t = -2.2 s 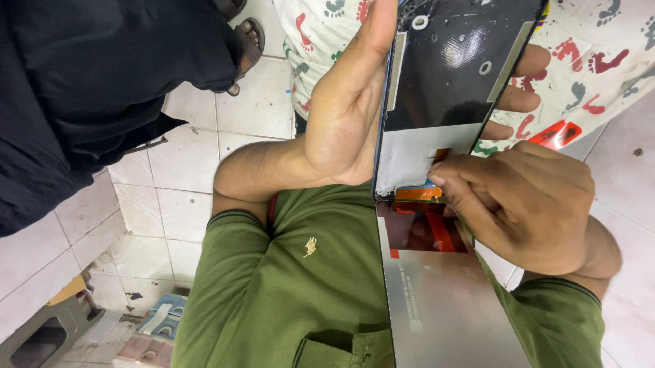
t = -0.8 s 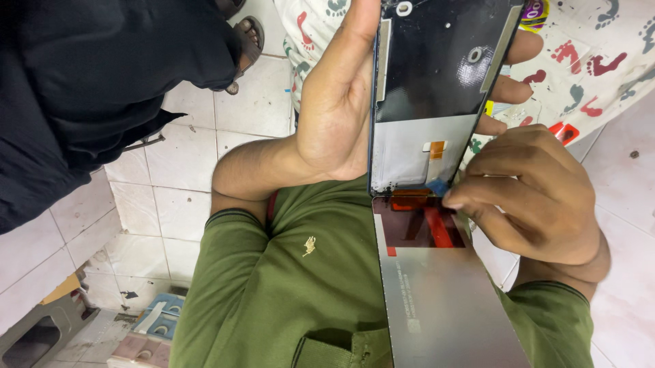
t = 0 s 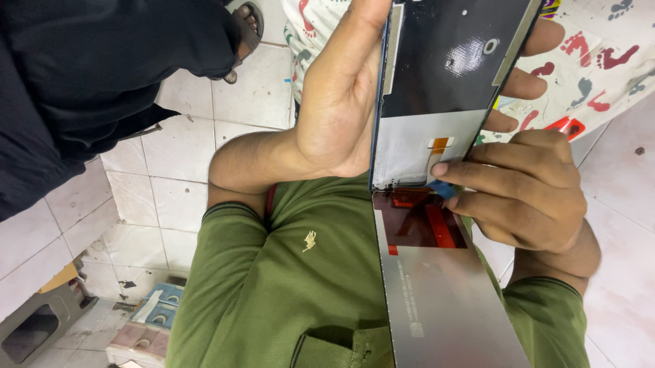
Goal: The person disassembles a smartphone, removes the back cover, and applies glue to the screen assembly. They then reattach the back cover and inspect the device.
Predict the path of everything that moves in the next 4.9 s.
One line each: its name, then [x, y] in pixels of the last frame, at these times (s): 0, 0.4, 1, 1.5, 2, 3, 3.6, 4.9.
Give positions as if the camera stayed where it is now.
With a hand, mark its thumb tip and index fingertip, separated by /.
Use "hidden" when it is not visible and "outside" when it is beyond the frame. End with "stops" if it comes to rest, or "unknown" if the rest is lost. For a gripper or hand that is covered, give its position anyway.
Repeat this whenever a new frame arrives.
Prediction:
blue smartphone body: [445, 74] [439, 71] [440, 71] [437, 73] [452, 88] [448, 90] stops
replacement LCD screen panel: [446, 298] [450, 294] [443, 296] [435, 284] [437, 291] [437, 289] [442, 292] [443, 294]
small blue protective film: [442, 189] [450, 193] [463, 202] hidden hidden hidden hidden hidden
left hand: outside/[511, 2] outside/[501, 2] outside/[499, 1] outside/[497, 18] outside/[517, 44] [397, 5]/[498, 48] outside/[497, 43] [408, 38]/[483, 17]
right hand: [451, 192]/[457, 202] [455, 205]/[475, 207] [466, 212]/[493, 214] [525, 165]/[526, 143] [440, 244]/[380, 246] [414, 244]/[368, 232] [393, 252]/[378, 227] [404, 256]/[388, 236]

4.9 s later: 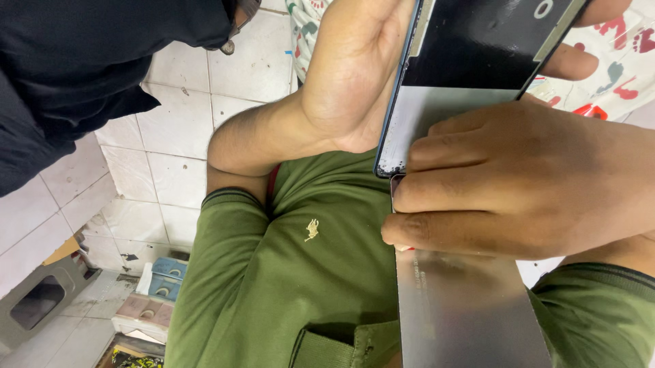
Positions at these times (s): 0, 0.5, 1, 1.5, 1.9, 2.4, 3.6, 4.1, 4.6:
blue smartphone body: [476, 59] [466, 52] [455, 26] [407, 29] [405, 25] [434, 20] [442, 92] [446, 20] outside
replacement LCD screen panel: [463, 291] [450, 277] [502, 97] [487, 31] [473, 27] [434, 20] [438, 102] [420, 55] outside
left hand: outside outside outside outside outside outside [446, 123]/[492, 17] outside outside
right hand: [419, 249]/[402, 227] [461, 316]/[460, 309] [511, 144]/[559, 98] [505, 59]/outside [478, 61]/outside [443, 93]/outside [495, 121]/[485, 106] outside [487, 70]/outside

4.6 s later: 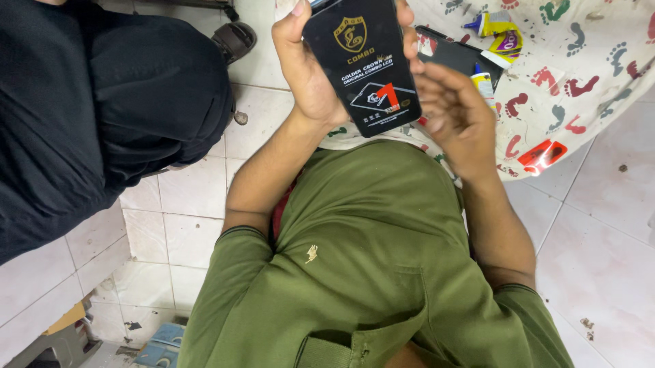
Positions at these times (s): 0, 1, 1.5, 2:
blue smartphone body: [361, 59] [397, 65] [405, 94] [437, 100]
replacement LCD screen panel: [363, 63] [397, 76] [413, 110] [436, 105]
left hand: [292, 3]/[399, 20] [342, 38]/[361, 17] [397, 109]/[403, 80] [428, 114]/[442, 89]
right hand: [428, 117]/[432, 67] [426, 127]/[440, 90] [425, 122]/[444, 98] [459, 106]/[472, 82]

